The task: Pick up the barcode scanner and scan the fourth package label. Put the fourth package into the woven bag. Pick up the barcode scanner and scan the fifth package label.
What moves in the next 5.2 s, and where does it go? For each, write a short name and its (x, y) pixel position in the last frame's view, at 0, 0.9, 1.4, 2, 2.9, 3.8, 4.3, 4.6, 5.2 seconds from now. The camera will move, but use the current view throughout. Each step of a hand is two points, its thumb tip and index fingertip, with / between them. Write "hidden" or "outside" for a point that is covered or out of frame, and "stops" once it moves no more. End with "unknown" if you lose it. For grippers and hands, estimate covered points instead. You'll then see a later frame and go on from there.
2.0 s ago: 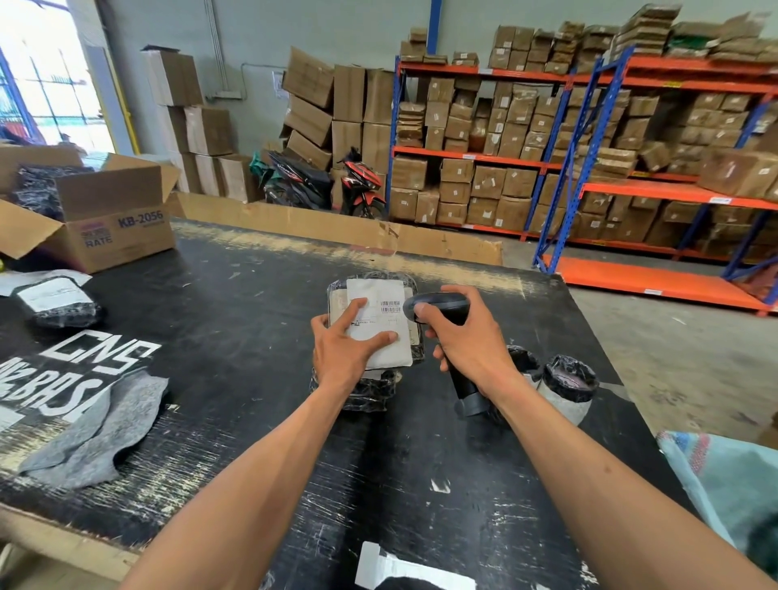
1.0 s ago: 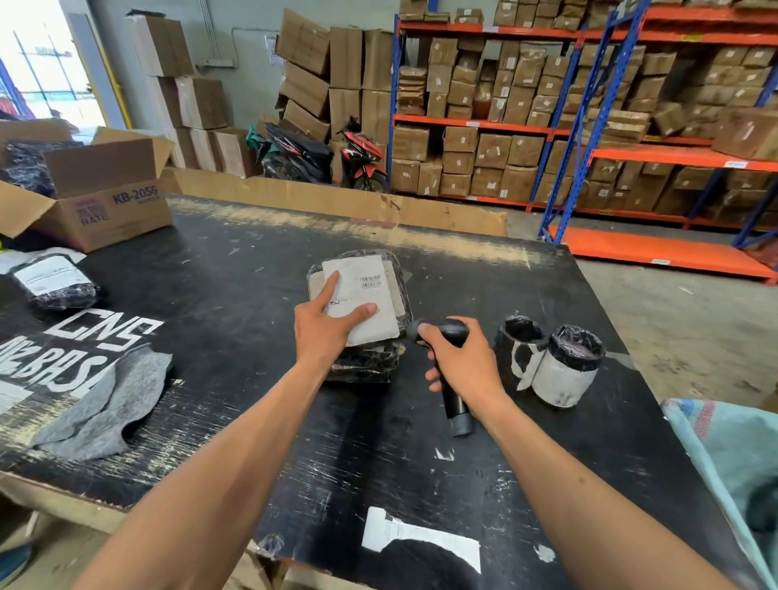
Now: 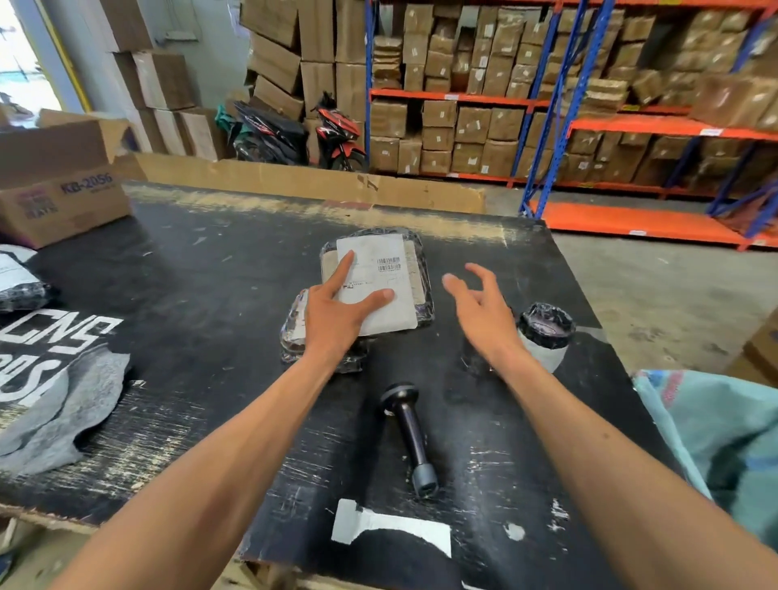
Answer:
flat wrapped package with white label: (377, 282) outside (703, 562) (678, 579) (684, 583) hidden hidden hidden hidden
black wrapped package with white label: (310, 331) (310, 331) (310, 331) (310, 331) (310, 331) (310, 331) (336, 314) (329, 316) (327, 321)
left hand: (393, 296)/(358, 259) (748, 413)/(721, 379) (696, 444)/(667, 401) (696, 446)/(664, 402) (692, 448)/(666, 403) (566, 337)/(543, 326) (355, 301)/(331, 297) (332, 321)/(301, 297) (341, 324)/(330, 295)
right hand: (447, 270)/(465, 262) outside (694, 555)/(680, 514) (660, 571)/(669, 520) (655, 559)/(644, 518) (625, 334)/(632, 337) (418, 328)/(435, 327) (373, 399)/(404, 381) (376, 402)/(399, 393)

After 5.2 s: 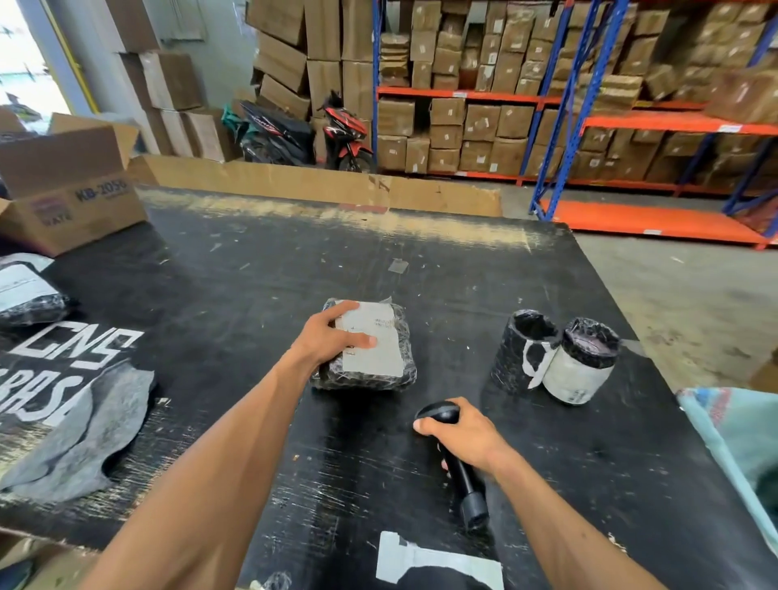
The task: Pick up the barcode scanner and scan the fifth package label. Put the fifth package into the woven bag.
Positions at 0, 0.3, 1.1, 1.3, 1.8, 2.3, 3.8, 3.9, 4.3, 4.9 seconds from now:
black barcode scanner: (457, 462) (466, 405) (443, 341) (436, 345) (443, 354) (461, 360) (441, 462) stops
black wrapped package with white label: (366, 343) (372, 348) (347, 325) (346, 328) (358, 336) (370, 335) (544, 354) (591, 359) outside outside
left hand: (376, 343)/(362, 310) (377, 354)/(365, 322) (362, 328)/(339, 291) (359, 331)/(337, 296) (372, 337)/(349, 300) (381, 337)/(361, 302) (539, 356)/(518, 311) (585, 363)/(565, 315) (760, 370)/(719, 330) (759, 470)/(717, 426)
right hand: (415, 426)/(436, 414) (434, 369)/(449, 356) (398, 287)/(416, 273) (392, 293)/(411, 272) (402, 301)/(422, 282) (418, 309)/(441, 290) (560, 355)/(585, 304) (599, 358)/(622, 307) outside outside

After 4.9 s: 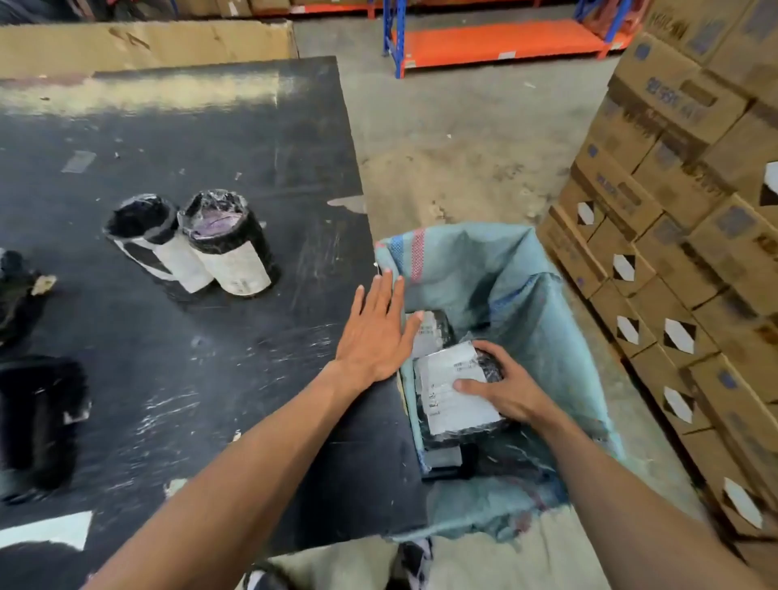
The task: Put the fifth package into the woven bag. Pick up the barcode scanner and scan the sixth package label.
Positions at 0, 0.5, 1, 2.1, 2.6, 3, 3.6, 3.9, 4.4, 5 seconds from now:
black barcode scanner: (18, 423) (18, 423) (18, 423) (18, 423) (18, 423) (18, 423) (18, 423) (14, 428) outside outside
black wrapped package with white label: (459, 392) (427, 337) (430, 335) (428, 335) (419, 348) hidden hidden hidden hidden hidden
black wrapped package with white label: (12, 298) (12, 298) (12, 298) (12, 298) (12, 298) (12, 298) (2, 299) (20, 297) (33, 299) outside
left hand: (417, 311)/(396, 275) (413, 314)/(393, 275) (414, 314)/(395, 277) (412, 315)/(395, 276) (376, 315)/(357, 297) (152, 265)/(134, 259) outside outside outside outside
right hand: (455, 389)/(467, 350) (411, 342)/(429, 306) (414, 330)/(426, 303) (420, 339)/(435, 315) (415, 304)/(441, 312) (211, 234)/(258, 243) outside outside/(27, 351) outside/(5, 369) outside

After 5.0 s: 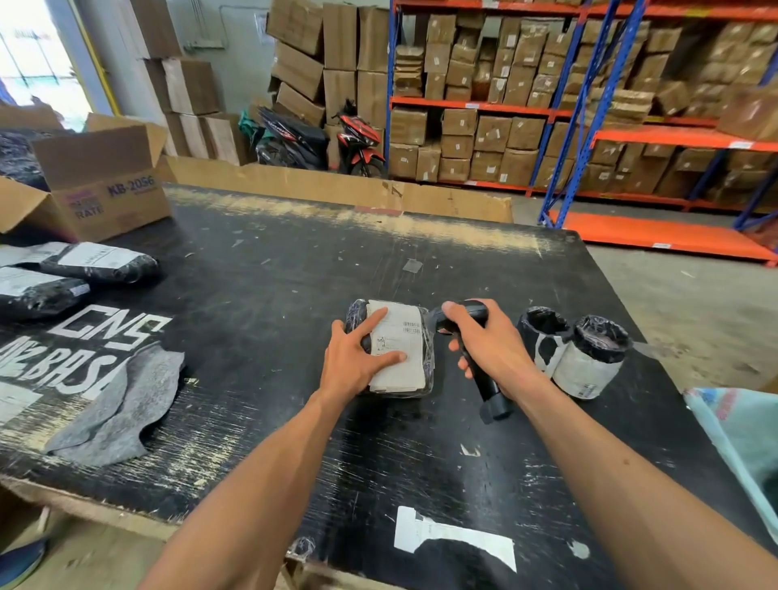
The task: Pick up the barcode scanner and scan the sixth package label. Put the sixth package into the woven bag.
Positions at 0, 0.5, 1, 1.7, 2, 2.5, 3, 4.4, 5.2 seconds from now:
black barcode scanner: (474, 355) (473, 365) (486, 363) (494, 355) (501, 367) (546, 467) (547, 457) stops
black wrapped package with white label: (391, 348) (391, 346) (402, 346) (402, 344) (404, 343) (445, 344) (503, 345) outside outside
left hand: (406, 353)/(383, 309) (403, 352)/(378, 308) (419, 357)/(390, 314) (418, 353)/(394, 312) (423, 350)/(395, 312) (462, 352)/(434, 314) (511, 357)/(490, 313) (759, 475)/(732, 428) (754, 474)/(724, 429)
right hand: (446, 301)/(458, 303) (445, 307)/(458, 306) (457, 307)/(467, 306) (467, 300)/(478, 297) (471, 313)/(485, 312) (515, 403)/(544, 410) (568, 343)/(586, 313) outside/(768, 541) outside/(728, 526)

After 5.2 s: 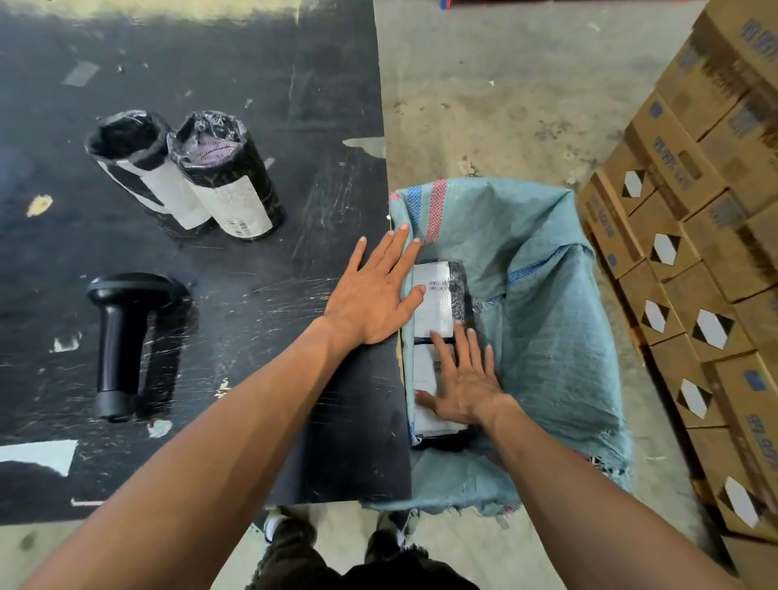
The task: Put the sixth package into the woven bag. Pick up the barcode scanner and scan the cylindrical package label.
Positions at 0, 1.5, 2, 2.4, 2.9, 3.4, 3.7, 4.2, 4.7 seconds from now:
black barcode scanner: (125, 338) (125, 338) (125, 338) (131, 344) (142, 300) (92, 257) (45, 249) (10, 226) outside
black cylindrical package with white label: (151, 173) (151, 173) (151, 173) (137, 186) (111, 215) (89, 218) (55, 184) (32, 170) outside
left hand: (421, 284)/(412, 237) (317, 277)/(317, 229) (116, 152)/(125, 112) (115, 193)/(144, 128) (89, 217)/(111, 158) (81, 251)/(76, 170) (44, 206)/(42, 139) (33, 198)/(17, 127) outside
right hand: (411, 391)/(435, 328) (399, 275)/(438, 253) (112, 276)/(182, 240) (97, 326)/(157, 270) (125, 278)/(153, 248) (79, 229)/(94, 184) (1, 187)/(43, 143) outside/(2, 116) outside

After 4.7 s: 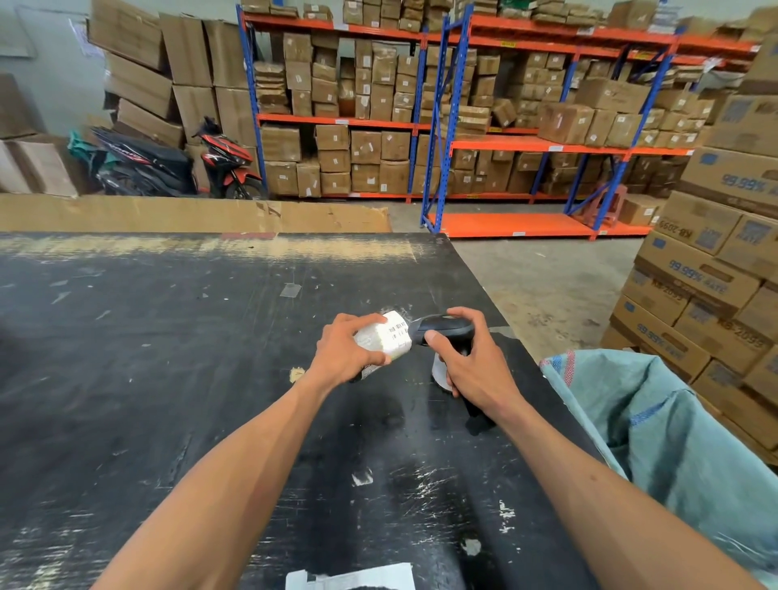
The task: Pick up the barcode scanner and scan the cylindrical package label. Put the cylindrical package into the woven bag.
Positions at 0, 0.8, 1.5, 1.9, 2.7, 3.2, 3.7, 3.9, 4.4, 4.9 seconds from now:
black barcode scanner: (459, 365) (471, 385) (480, 462) (475, 448) stops
black cylindrical package with white label: (381, 342) (389, 352) (418, 354) (537, 330) (648, 428) (608, 457) (594, 465) (595, 465) (608, 451) hidden
left hand: (393, 360)/(391, 320) (403, 368)/(398, 329) (431, 370)/(417, 330) (538, 384)/(526, 318) (586, 388)/(556, 363) (576, 390)/(550, 364) (574, 391)/(551, 363) (573, 390)/(551, 362) (577, 390)/(551, 364) (583, 398)/(558, 378)
right hand: (429, 334)/(444, 313) (440, 349)/(457, 328) (455, 398)/(489, 388) (548, 336)/(561, 318) (643, 422)/(656, 406) (599, 455)/(611, 443) (587, 464)/(601, 453) (589, 460)/(604, 450) (601, 437)/(610, 425) (621, 417)/(629, 409)

